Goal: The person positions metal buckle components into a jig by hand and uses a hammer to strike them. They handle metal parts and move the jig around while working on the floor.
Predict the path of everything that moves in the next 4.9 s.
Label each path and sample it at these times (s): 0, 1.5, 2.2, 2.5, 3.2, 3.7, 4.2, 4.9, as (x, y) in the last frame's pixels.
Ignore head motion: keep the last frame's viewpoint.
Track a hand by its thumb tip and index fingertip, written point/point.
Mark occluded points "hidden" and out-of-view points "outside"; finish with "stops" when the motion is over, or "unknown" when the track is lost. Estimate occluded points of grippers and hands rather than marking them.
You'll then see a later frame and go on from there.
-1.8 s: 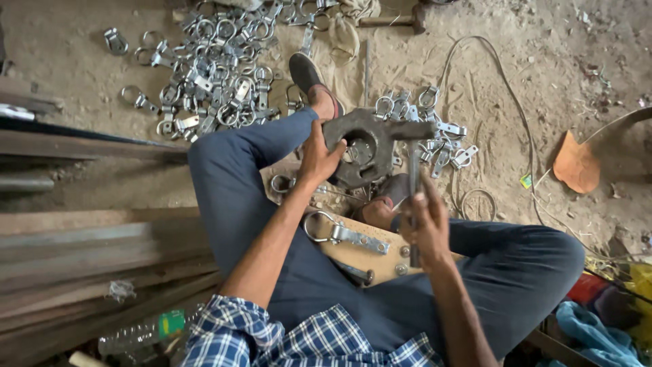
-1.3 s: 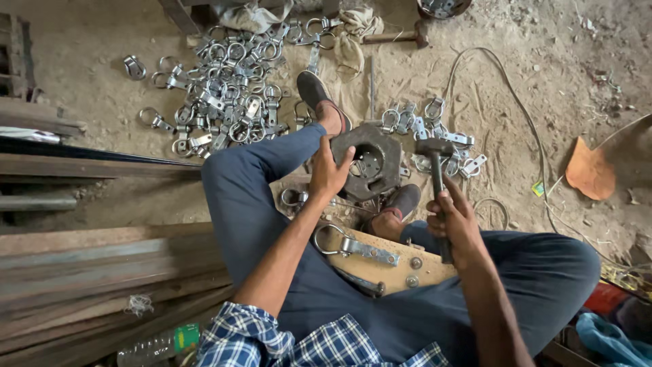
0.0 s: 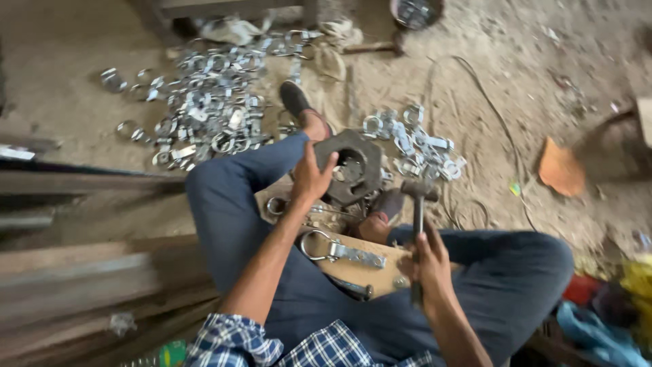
hammer with dark handle: (419, 229) outside outside outside hidden hidden hidden hidden
steel ring buckle with long strap: (342, 252) (342, 252) (342, 252) (342, 252) (342, 252) (342, 252) (350, 257) (331, 188)
yellow utility knife: hidden outside outside outside outside (456, 285) (412, 210) (434, 201)
left hand: (336, 154)/(317, 141) (334, 165)/(324, 146) (340, 164)/(329, 145) (342, 163)/(333, 144) (342, 168)/(331, 152) (359, 201)/(360, 192) (343, 263)/(351, 246) (338, 188)/(343, 189)
right hand: (423, 238)/(425, 219) outside outside outside outside (447, 234)/(441, 224) (412, 215)/(407, 214) (433, 208)/(422, 208)

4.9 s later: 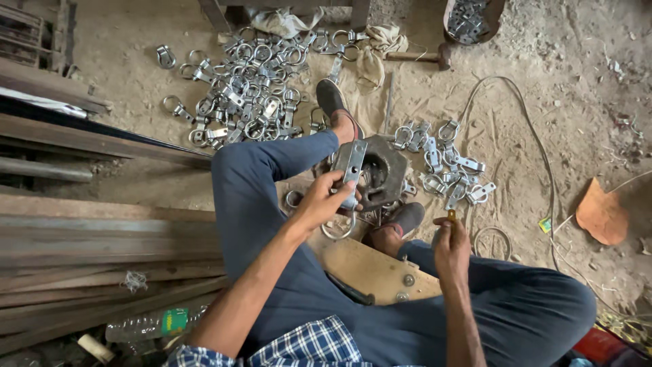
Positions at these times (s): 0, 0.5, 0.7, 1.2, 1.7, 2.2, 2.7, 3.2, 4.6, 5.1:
steel ring buckle with long strap: (348, 186) (372, 167) (373, 168) (377, 173) (371, 169) stops
yellow utility knife: (451, 217) (452, 219) (454, 219) (449, 220) (438, 229) (422, 227) (461, 223) (461, 222) (444, 235) (452, 238)
small grey-green flat piece: hidden hidden hidden hidden (413, 233) (403, 230) (399, 251) (403, 269) (407, 256) (409, 248)
left hand: (355, 186)/(360, 188) (375, 166)/(370, 161) (378, 173)/(377, 158) (374, 180)/(372, 148) (393, 212)/(397, 191) (401, 244)/(413, 212) (406, 265)/(422, 219) (402, 279)/(434, 235) (411, 270)/(417, 240) (419, 271)/(421, 231)
right hand: (448, 224)/(438, 222) (448, 224)/(436, 224) (449, 224)/(437, 222) (442, 224)/(431, 220) (427, 224)/(427, 213) (420, 220)/(409, 218) (473, 216)/(454, 193) (479, 217)/(463, 192) (459, 231)/(434, 220) (462, 225)/(443, 216)

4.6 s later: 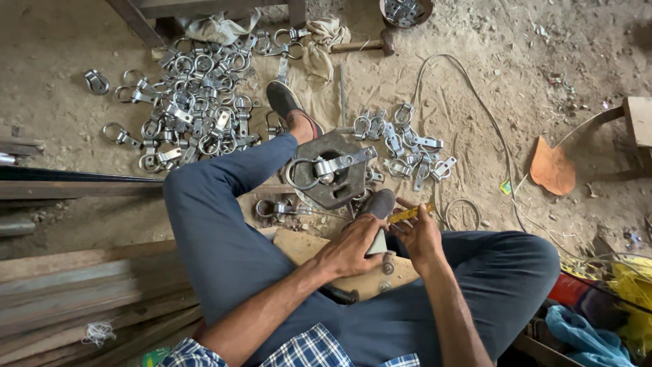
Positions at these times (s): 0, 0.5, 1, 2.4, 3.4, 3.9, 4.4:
yellow utility knife: (410, 213) (416, 215) (403, 159) (370, 147) (353, 138) stops
small grey-green flat piece: (377, 243) (377, 234) (326, 173) (346, 148) stops
left hand: (383, 256)/(383, 224) (389, 255)/(385, 215) (337, 185)/(325, 155) (350, 161)/(346, 146) (349, 155)/(346, 143) stops
right hand: (422, 206)/(398, 200) (423, 200)/(405, 195) (386, 152)/(385, 159) (376, 160)/(380, 147) (358, 147)/(360, 142) stops

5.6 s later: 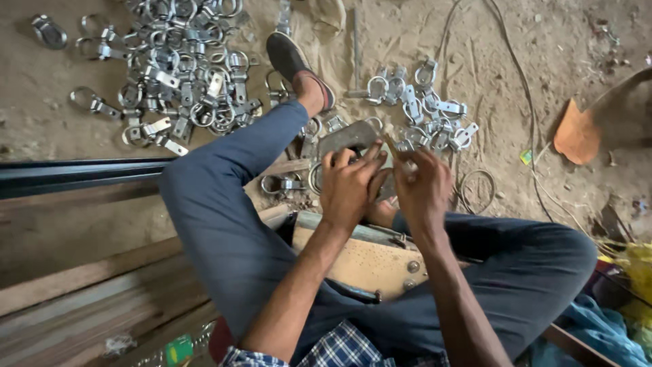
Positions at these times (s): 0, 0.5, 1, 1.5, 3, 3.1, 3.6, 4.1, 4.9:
yellow utility knife: (393, 149) (453, 198) (460, 179) (395, 146) (389, 146) (388, 146) (449, 227) (445, 221) (458, 208)
small grey-green flat piece: (385, 158) (382, 159) (380, 156) (381, 152) (378, 154) (377, 153) (381, 164) (378, 173) (377, 173)
left hand: (384, 171)/(379, 150) (386, 175)/(380, 157) (382, 171)/(378, 154) (381, 168)/(378, 149) (378, 168)/(375, 151) (378, 168)/(376, 153) (385, 180)/(380, 163) (383, 189)/(378, 172) (382, 187)/(377, 171)
right hand: (390, 160)/(394, 155) (457, 211)/(456, 199) (458, 180)/(464, 169) (398, 155)/(400, 149) (388, 154)/(388, 151) (391, 159)/(391, 156) (453, 219)/(456, 213) (451, 214)/(452, 211) (458, 214)/(461, 208)

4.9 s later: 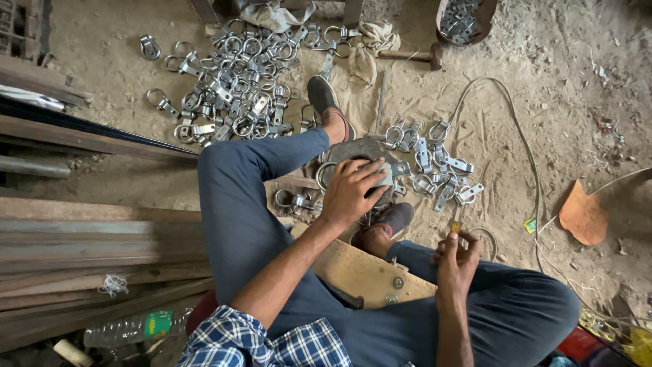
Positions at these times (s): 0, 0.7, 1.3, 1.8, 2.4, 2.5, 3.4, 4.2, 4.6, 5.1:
yellow utility knife: (454, 230) (461, 235) (448, 237) (453, 235) (463, 248) (462, 248) (453, 256) (447, 248) (459, 234) (454, 238)
right hand: (453, 234)/(457, 232) (454, 237)/(460, 233) (440, 235)/(446, 229) (443, 235)/(446, 229) (441, 246)/(459, 234) (440, 246)/(459, 234) (447, 245)/(454, 235) (434, 239)/(441, 227) (447, 237)/(447, 220) (443, 241)/(439, 232)

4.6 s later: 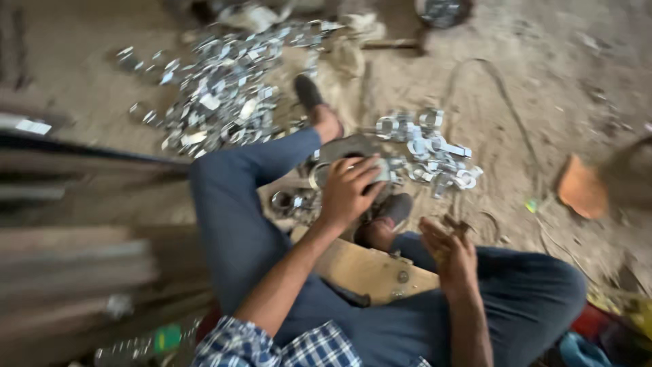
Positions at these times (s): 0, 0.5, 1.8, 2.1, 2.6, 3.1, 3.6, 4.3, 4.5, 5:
yellow utility knife: (456, 228) (451, 232) (448, 236) (447, 235) (447, 235) (449, 235) (447, 243) (447, 234) stops
right hand: (444, 233)/(443, 215) (441, 236)/(436, 227) (442, 244)/(441, 228) (442, 243)/(442, 229) (442, 242)/(441, 228) (442, 243)/(442, 229) (443, 239)/(443, 226) stops

